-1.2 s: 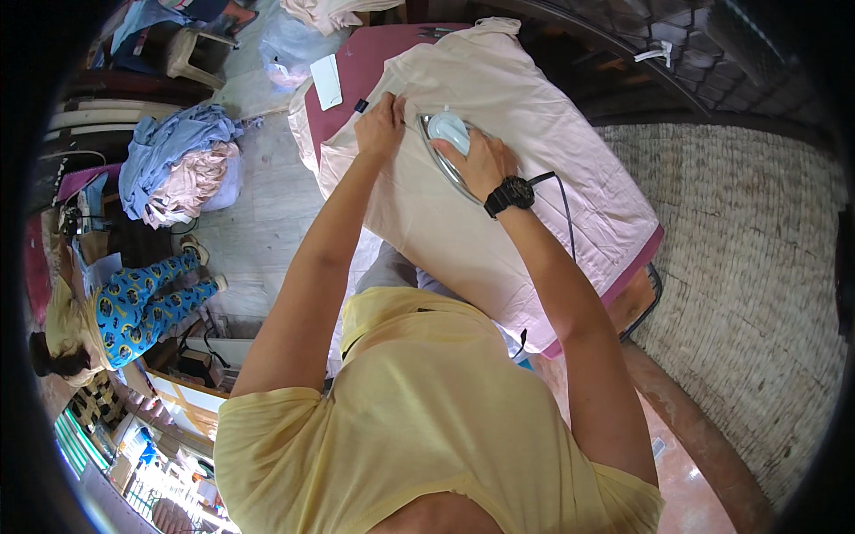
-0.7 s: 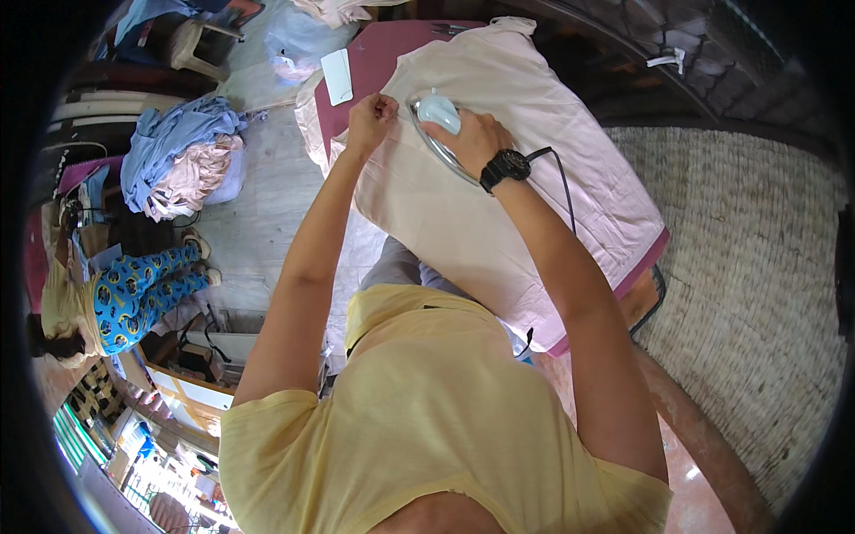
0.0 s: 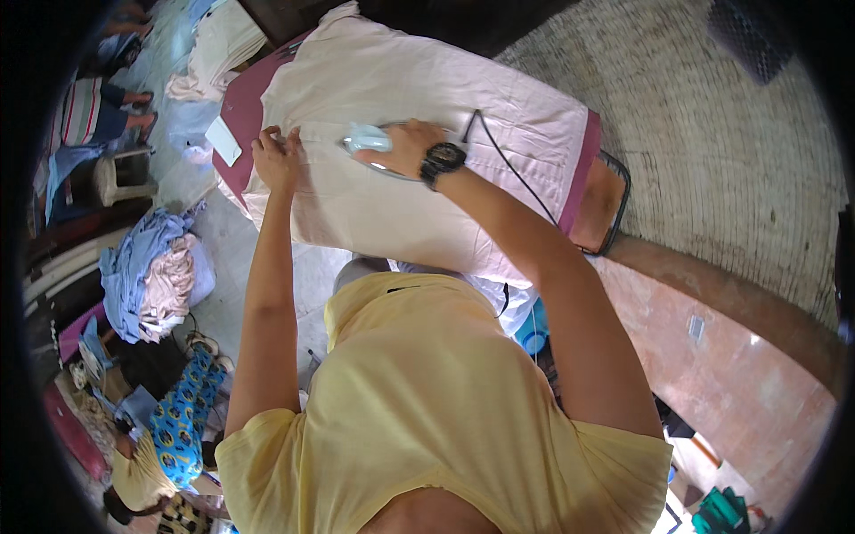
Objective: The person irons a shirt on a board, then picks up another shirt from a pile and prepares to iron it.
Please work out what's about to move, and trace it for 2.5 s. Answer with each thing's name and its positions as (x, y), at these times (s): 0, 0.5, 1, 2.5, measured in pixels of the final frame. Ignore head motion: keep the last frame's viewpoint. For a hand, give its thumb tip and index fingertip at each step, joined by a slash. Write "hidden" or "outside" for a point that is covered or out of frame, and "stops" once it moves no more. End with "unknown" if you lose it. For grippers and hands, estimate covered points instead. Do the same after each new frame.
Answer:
light blue clothes iron: (383, 147) (444, 162) (516, 180) (546, 209)
right hand: (360, 160)/(384, 133) (422, 181)/(439, 159) (501, 175)/(514, 175) (547, 196)/(556, 214)

